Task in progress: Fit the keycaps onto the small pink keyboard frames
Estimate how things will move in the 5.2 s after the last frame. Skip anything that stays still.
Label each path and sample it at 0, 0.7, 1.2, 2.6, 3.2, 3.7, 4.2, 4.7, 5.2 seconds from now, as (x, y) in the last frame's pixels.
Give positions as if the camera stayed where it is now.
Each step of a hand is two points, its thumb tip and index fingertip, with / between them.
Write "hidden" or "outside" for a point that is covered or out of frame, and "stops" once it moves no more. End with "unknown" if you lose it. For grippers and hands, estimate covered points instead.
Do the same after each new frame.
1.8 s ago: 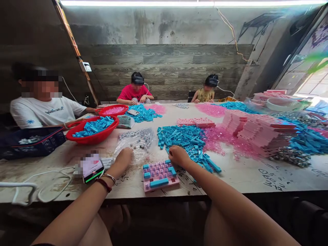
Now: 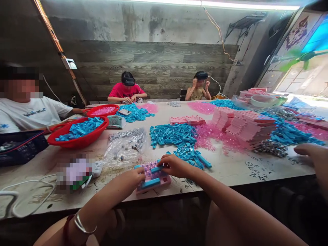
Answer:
left hand: (141, 182)/(146, 187) (141, 181)/(144, 185) (143, 180)/(150, 179) (145, 180)/(145, 188) (142, 179)/(143, 180) (140, 181)/(142, 182) (138, 186)/(141, 190) (141, 188)/(143, 189) (141, 184)/(140, 190)
right hand: (165, 169)/(157, 168) (165, 170)/(157, 169) (164, 170)/(157, 169) (165, 170)/(158, 170) (162, 170)/(158, 169) (150, 178)/(147, 179) (147, 190)/(146, 185) (146, 181)/(148, 185) (144, 182)/(149, 187)

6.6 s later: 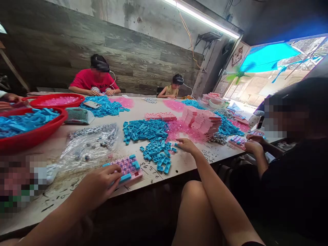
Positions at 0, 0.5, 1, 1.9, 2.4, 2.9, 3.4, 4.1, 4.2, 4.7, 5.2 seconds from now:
pink keyboard with blue keycaps: (125, 171) (125, 171) (124, 171) (123, 169) (123, 170) (116, 173) stops
blue keycap: hidden hidden hidden hidden hidden (145, 129) (141, 171) (137, 175) (136, 176) (142, 168) (142, 167)
left hand: (119, 178)/(123, 177) (121, 179)/(125, 177) (120, 180)/(125, 179) (120, 180)/(128, 180) (117, 169)/(123, 167) (93, 153)/(103, 144) (96, 151)/(104, 146) (102, 151)/(107, 148) (109, 156)/(114, 151) (132, 177)/(135, 178) (134, 175)/(134, 179)
right hand: (178, 145)/(175, 140) (169, 178)/(178, 175) (166, 159)/(167, 158) (156, 128)/(153, 124) (155, 128)/(154, 127) (145, 133)/(144, 130) (146, 172)/(139, 172) (141, 177)/(137, 178) (140, 176)/(137, 177) (145, 170)/(142, 170) (145, 170)/(142, 170)

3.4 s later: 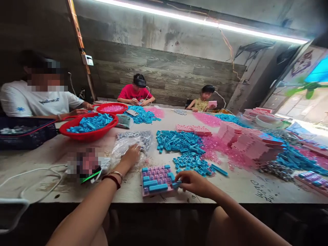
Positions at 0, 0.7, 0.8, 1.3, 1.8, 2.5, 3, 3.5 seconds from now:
blue keycap: (176, 184) (173, 187) (172, 187) (178, 180) (179, 180) (170, 182) (170, 183) hidden
left hand: (136, 153)/(141, 150) (142, 155)/(145, 152) (149, 160)/(153, 157) (169, 187)/(171, 189) (170, 185)/(170, 190) (167, 184)/(170, 182) (165, 185)/(167, 189) (166, 185)/(166, 191)
right hand: (182, 187)/(175, 185) (177, 190)/(173, 190) (177, 189)/(173, 189) (182, 183)/(178, 183) (182, 184)/(178, 183) (177, 186)/(172, 183) (173, 186)/(173, 191) (172, 186)/(172, 193)

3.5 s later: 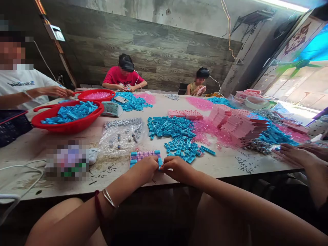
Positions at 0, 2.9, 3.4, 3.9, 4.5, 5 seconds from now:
empty pink keyboard frame: hidden (187, 115) (189, 106) (148, 170) (150, 167) (150, 167)
right hand: (162, 169)/(162, 175) (183, 117)/(187, 114) (191, 111)/(192, 111) (164, 163)/(156, 164) (162, 161)/(156, 162) (158, 166)/(154, 164)

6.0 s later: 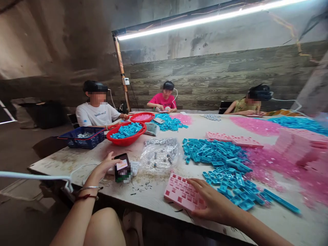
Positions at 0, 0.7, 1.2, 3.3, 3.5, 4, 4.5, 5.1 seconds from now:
empty pink keyboard frame: (186, 194) (181, 194) (177, 193) (178, 189) (175, 192) stops
handful of translucent pink keycaps: hidden hidden hidden hidden hidden (262, 168) (206, 153) (183, 169)
left hand: (120, 159)/(113, 151) (153, 165)/(157, 167) (168, 179)/(173, 180) (170, 181)/(169, 183) (171, 180)/(170, 181) (170, 179)/(171, 180) (170, 181)/(172, 181) (170, 182)/(172, 182)
right hand: (195, 212)/(185, 181) (191, 217)/(181, 177) (188, 197)/(182, 171) (261, 156)/(260, 154) (253, 161)/(254, 157) (253, 164)/(258, 162) (202, 152)/(202, 152) (211, 169)/(208, 156)

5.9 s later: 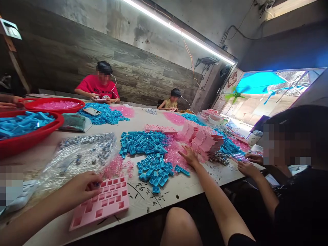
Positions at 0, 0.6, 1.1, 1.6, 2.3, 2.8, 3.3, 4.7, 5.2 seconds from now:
empty pink keyboard frame: (101, 203) (102, 202) (103, 201) (104, 199) (106, 199) (103, 202) (102, 202) (111, 210) (112, 209)
handful of translucent pink keycaps: hidden (180, 152) (178, 149) (132, 150) (129, 159) hidden hidden hidden hidden
left hand: (102, 189)/(103, 189) (103, 188)/(104, 187) (103, 188)/(103, 188) (92, 187)/(100, 187) (92, 189)/(102, 189) (94, 188)/(103, 187) (94, 189)/(103, 187) (103, 191)/(104, 194) (103, 192)/(107, 194)
right hand: (180, 152)/(184, 146) (174, 153)/(176, 146) (176, 148)/(176, 146) (130, 149)/(131, 148) (127, 156)/(126, 155) (111, 193)/(107, 189) (112, 192)/(103, 182) (103, 193)/(104, 195) (103, 193)/(104, 199)

